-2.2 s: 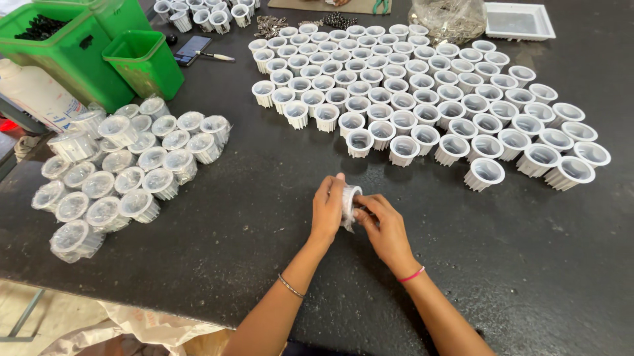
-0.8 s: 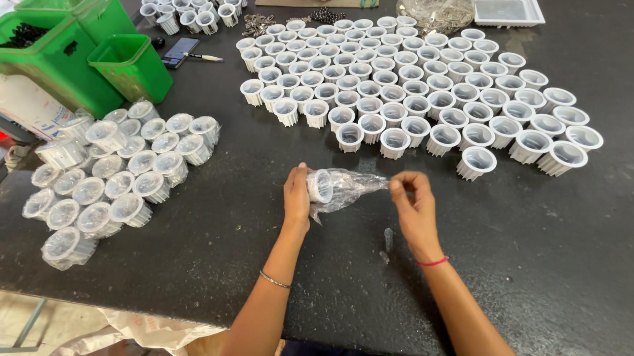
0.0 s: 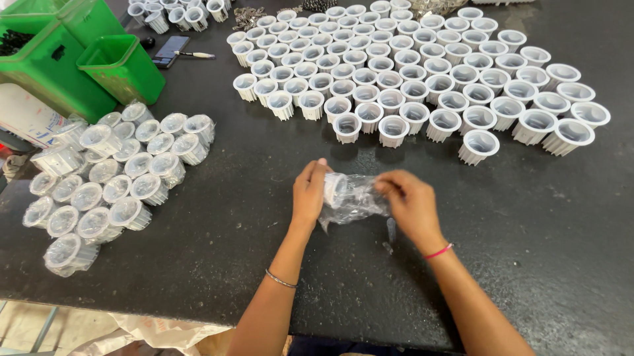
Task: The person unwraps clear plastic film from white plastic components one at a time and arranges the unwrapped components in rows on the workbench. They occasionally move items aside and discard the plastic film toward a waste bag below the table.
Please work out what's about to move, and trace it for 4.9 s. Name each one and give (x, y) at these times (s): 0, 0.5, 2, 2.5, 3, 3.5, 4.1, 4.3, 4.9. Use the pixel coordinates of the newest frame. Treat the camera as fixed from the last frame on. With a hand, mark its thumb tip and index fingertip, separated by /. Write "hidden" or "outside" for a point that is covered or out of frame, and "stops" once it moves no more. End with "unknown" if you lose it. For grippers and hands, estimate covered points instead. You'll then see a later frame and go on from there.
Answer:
white ribbed plastic component: (333, 189) (332, 186) (351, 189) (344, 194) (365, 177) (366, 177) stops
clear plastic film wrapper: (353, 199) (363, 184) (373, 208) (363, 204) (315, 200) (342, 240) (344, 239) stops
left hand: (322, 161)/(331, 175) (317, 163)/(330, 175) (339, 173)/(342, 175) (330, 170)/(335, 173) (298, 164)/(284, 163) (360, 190)/(353, 166) (360, 199)/(355, 174) (361, 199)/(357, 174) (363, 198)/(363, 174)
right hand: (379, 186)/(378, 180) (408, 164)/(412, 162) (362, 208)/(358, 201) (359, 206)/(363, 197) (382, 184)/(376, 177) (383, 185)/(375, 183) (385, 181)/(371, 178) stops

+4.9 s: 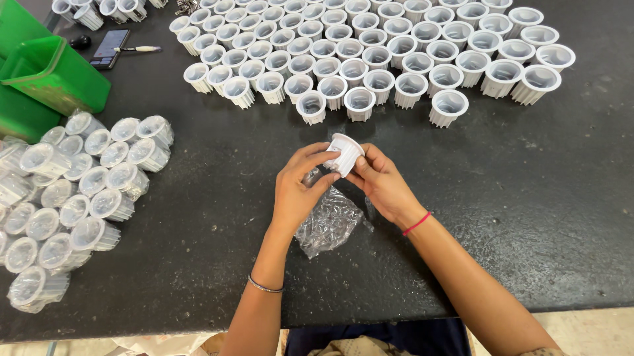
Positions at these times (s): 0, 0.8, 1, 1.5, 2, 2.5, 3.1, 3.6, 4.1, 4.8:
white ribbed plastic component: (343, 154) (337, 154) (337, 157) (335, 156) (337, 160) (339, 157) (340, 156) (334, 157) (354, 151) (485, 99)
clear plastic film wrapper: (326, 220) (326, 223) (326, 223) (319, 220) (308, 225) (314, 225) (319, 223) (321, 230) (335, 224) (329, 198)
left hand: (338, 178)/(334, 153) (337, 171)/(323, 142) (338, 176)/(322, 146) (313, 155)/(329, 160) (319, 163)/(339, 167) (313, 152)/(337, 164) (314, 153)/(326, 161) (311, 158)/(333, 168) (312, 159)/(328, 166) (291, 155)/(298, 151)
right hand: (359, 157)/(348, 153) (353, 161)/(344, 152) (351, 161)/(344, 152) (352, 161)/(342, 149) (355, 158)/(344, 148) (357, 157)/(345, 146) (358, 158)/(346, 147) (351, 156)/(344, 147) (364, 147)/(360, 145) (438, 121)/(437, 112)

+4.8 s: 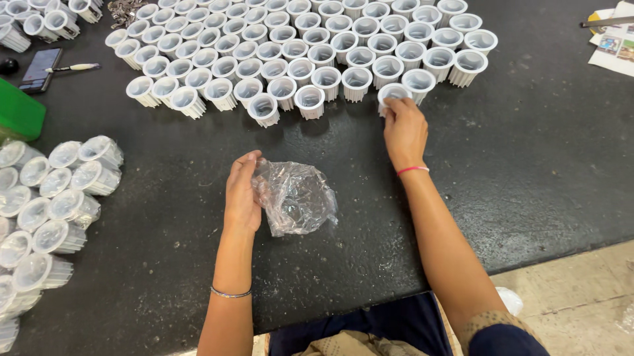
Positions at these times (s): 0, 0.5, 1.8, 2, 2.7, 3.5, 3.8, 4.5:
clear plastic film wrapper: (295, 198) (292, 185) outside hidden hidden hidden hidden hidden
left hand: (250, 159)/(257, 155) (244, 158)/(246, 152) outside outside (212, 309)/(212, 314) (212, 301)/(209, 299) (179, 310)/(172, 305) outside
right hand: (388, 110)/(386, 101) (393, 106)/(394, 89) (300, 178)/(293, 173) (298, 182)/(293, 180) (311, 186)/(305, 183) (316, 197)/(311, 196) (309, 198)/(304, 196) (301, 196)/(295, 195)

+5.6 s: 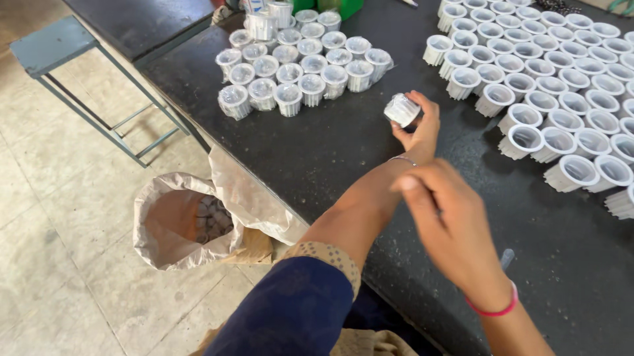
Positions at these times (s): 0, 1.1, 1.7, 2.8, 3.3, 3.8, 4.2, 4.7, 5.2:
white ribbed plastic component: (402, 110) (390, 117) (387, 114) (445, 219) (458, 234) (437, 208) (439, 216) (420, 173) (436, 185)
clear plastic film wrapper: (402, 110) (390, 117) (387, 114) (445, 219) (460, 235) (470, 218) (466, 222) (452, 195) (464, 209)
left hand: (391, 120)/(402, 109) (382, 123)/(392, 108) (381, 120)/(397, 108) (464, 179)/(464, 206) (472, 191)/(472, 220) (447, 168)/(449, 190) (455, 177)/(453, 201) (415, 147)/(431, 158) (434, 150)/(440, 169)
right hand: (410, 190)/(405, 185) (361, 215)/(365, 218) (361, 235)/(363, 237) (495, 232)/(504, 222) (484, 235)/(497, 229) (538, 229)/(551, 229) (487, 234)/(498, 220) (486, 243)/(488, 234) (490, 237)/(494, 224)

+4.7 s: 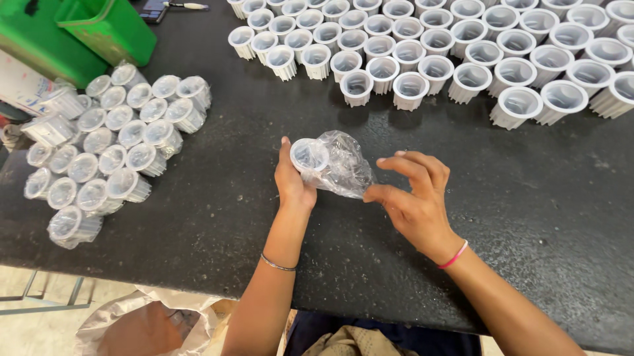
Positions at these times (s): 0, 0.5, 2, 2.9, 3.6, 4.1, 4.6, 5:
white ribbed plastic component: (309, 158) (326, 162) (371, 158) (370, 162) (368, 164) (368, 158) (373, 162) (381, 164)
clear plastic film wrapper: (339, 165) (355, 171) (322, 153) (347, 217) (346, 216) (347, 228) stops
left hand: (283, 143)/(303, 143) (294, 140)/(313, 150) (284, 144)/(288, 142) (364, 178)/(363, 141) (363, 175)/(362, 142) (360, 161)/(367, 156) (349, 153)/(377, 175) (354, 161)/(368, 161)
right hand: (377, 198)/(369, 194) (377, 190)/(372, 178) (382, 182)/(383, 169) (384, 183)/(384, 170) (394, 176)/(401, 153) (395, 172)/(393, 146) (395, 165)/(388, 154) (395, 165)/(392, 159)

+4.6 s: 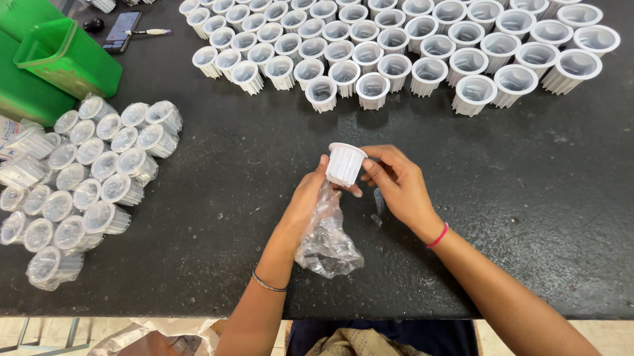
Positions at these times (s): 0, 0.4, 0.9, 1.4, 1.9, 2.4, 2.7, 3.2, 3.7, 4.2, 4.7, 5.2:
white ribbed plastic component: (345, 164) (353, 165) (344, 162) (346, 163) (347, 162) (350, 160) (360, 151) (440, 101) (437, 103) (437, 103) hidden hidden
clear plastic film wrapper: (327, 237) (327, 234) (321, 241) (322, 242) (320, 244) (322, 242) (325, 244) (321, 230) (323, 194) (361, 172) (174, 222) hidden
left hand: (322, 158)/(353, 176) (327, 165)/(343, 163) (322, 158)/(353, 181) (324, 161)/(353, 184) (329, 167)/(350, 188) (326, 162)/(349, 188) (326, 162)/(350, 179) (302, 156)/(321, 160) (283, 157)/(291, 155) (348, 175)/(343, 143) (169, 248)/(165, 241) (161, 296)/(154, 300)
right hand: (367, 164)/(360, 154) (367, 164)/(364, 159) (365, 169)/(357, 158) (366, 165)/(358, 156) (367, 164)/(358, 154) (371, 162)/(360, 158) (379, 151)/(371, 148) (422, 131)/(426, 105) (323, 232)/(334, 155) (376, 161)/(387, 153) (352, 190)/(347, 181) (362, 201)/(359, 198)

